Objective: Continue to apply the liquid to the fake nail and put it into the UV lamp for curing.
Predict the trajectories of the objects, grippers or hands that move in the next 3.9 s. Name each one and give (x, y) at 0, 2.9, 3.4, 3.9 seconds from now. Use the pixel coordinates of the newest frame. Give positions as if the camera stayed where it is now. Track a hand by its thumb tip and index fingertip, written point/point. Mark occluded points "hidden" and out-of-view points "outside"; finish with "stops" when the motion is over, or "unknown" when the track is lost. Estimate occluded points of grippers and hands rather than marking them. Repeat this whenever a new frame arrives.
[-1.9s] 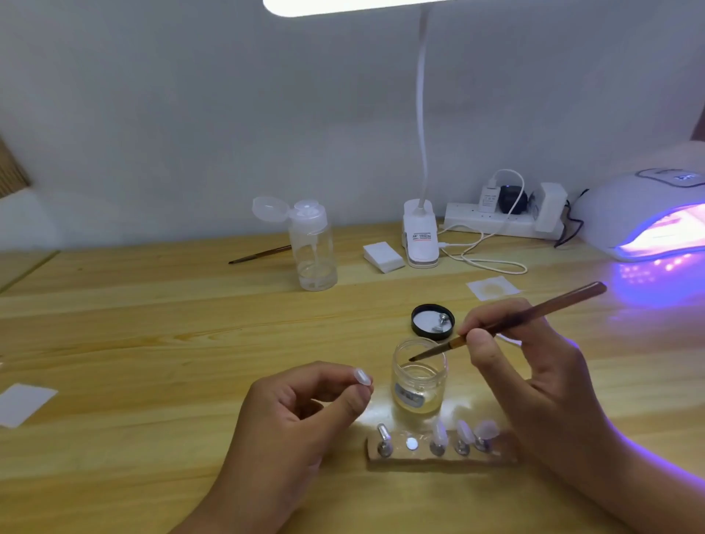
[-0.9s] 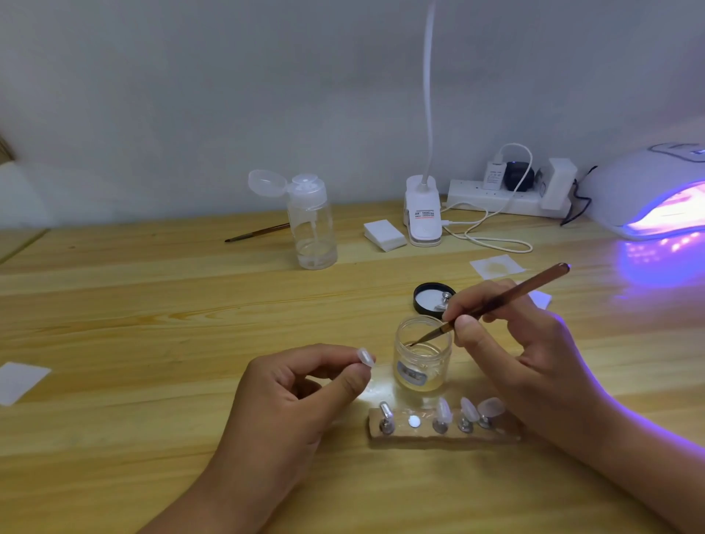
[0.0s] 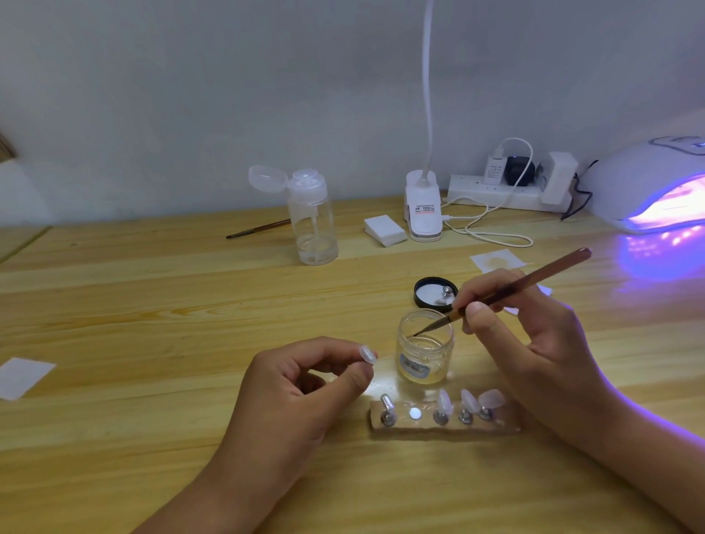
brown-handled nail brush: (502, 293) hidden hidden (507, 380)

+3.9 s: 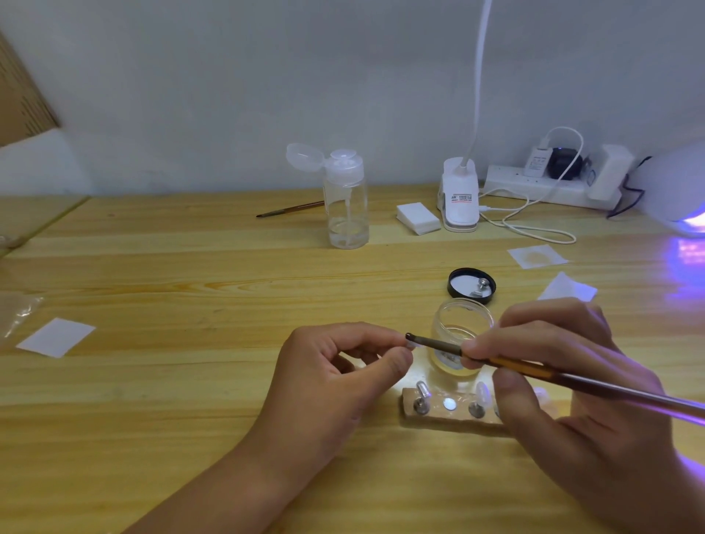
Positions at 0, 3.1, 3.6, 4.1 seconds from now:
left hand: (418, 353)/(419, 350) (410, 344)/(409, 337) (407, 347)/(411, 348) (403, 345)/(409, 343)

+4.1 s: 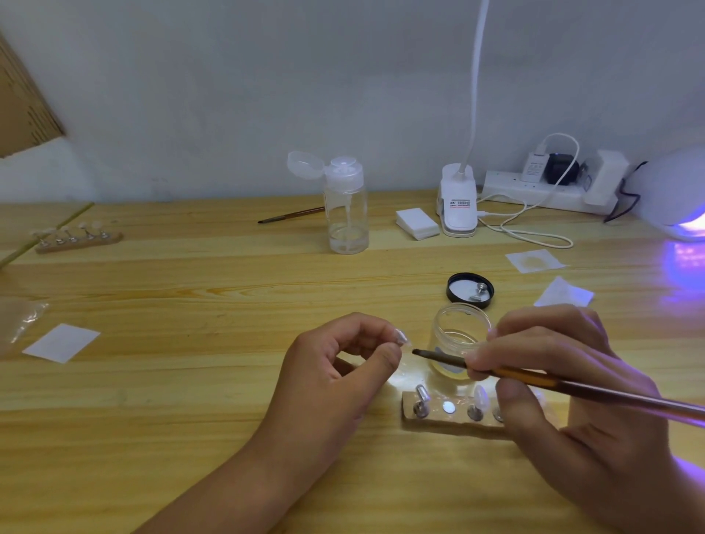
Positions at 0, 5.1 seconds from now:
left hand: (402, 349)/(408, 347) (396, 336)/(417, 342)

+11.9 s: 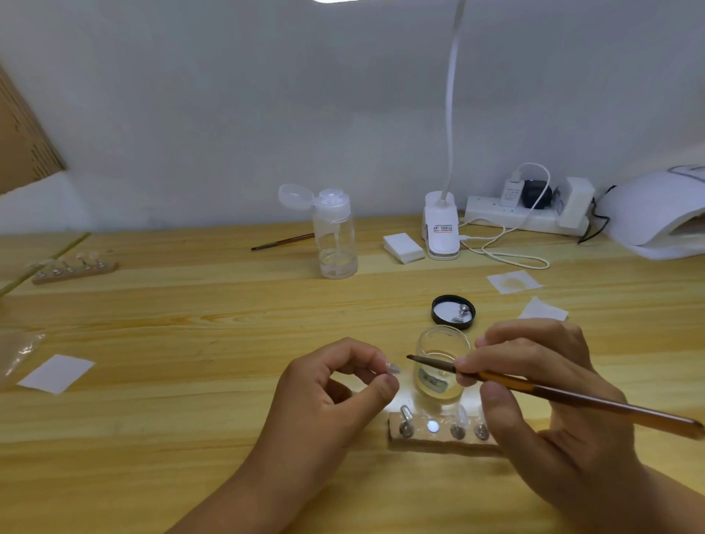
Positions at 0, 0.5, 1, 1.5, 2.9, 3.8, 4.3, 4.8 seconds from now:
brown-handled nail brush: (554, 394) (539, 403) (549, 406) (551, 399) (557, 397) (574, 351) (563, 330) (572, 312)
fake nail on metal peg: (392, 368) (391, 368) (389, 366) (393, 369) (394, 371) (403, 373) (443, 420) (412, 429)
fake nail on metal peg: (460, 418) (460, 418) (460, 418) (460, 418) (460, 418) (460, 418) (460, 418) (436, 430)
wooden nail display stand: (459, 434) (459, 434) (459, 434) (459, 434) (459, 434) (459, 434) (459, 434) (439, 444)
left hand: (399, 383)/(395, 376) (397, 382)/(397, 376) (392, 380)/(396, 380) (395, 381)/(400, 384) (401, 379)/(401, 374) (416, 386)/(411, 378) (449, 432)/(451, 424) (435, 450)/(428, 433)
right hand: (482, 375)/(463, 361) (479, 371)/(451, 359) (479, 392)/(455, 387) (479, 385)/(454, 379) (479, 378)/(460, 371) (506, 345)/(481, 344) (512, 324)/(486, 328) (525, 311)/(500, 318)

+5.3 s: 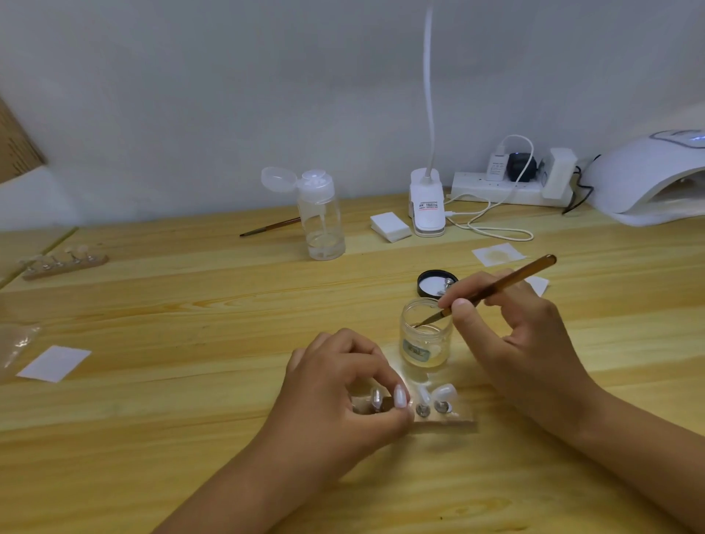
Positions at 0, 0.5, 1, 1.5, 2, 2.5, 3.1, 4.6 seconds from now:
brown-handled nail brush: (487, 292) (492, 291) (555, 289) (531, 369) (529, 376) (526, 376) (526, 378) (517, 377)
fake nail on metal peg: (400, 396) (403, 404) (388, 371) (386, 352) (384, 353) (384, 352) (381, 351) (372, 341)
left hand: (419, 409)/(412, 400) (421, 416)/(410, 407) (407, 374)/(403, 373) (402, 363)/(405, 362) (403, 362)/(403, 359) (394, 359)/(396, 360) (392, 360)/(394, 362) (392, 351)/(391, 345)
right hand: (455, 302)/(441, 305) (460, 301)/(442, 304) (508, 291)/(484, 292) (475, 340)/(453, 334) (465, 349)/(445, 353) (468, 346)/(443, 344) (466, 349)/(443, 353) (453, 348)/(433, 340)

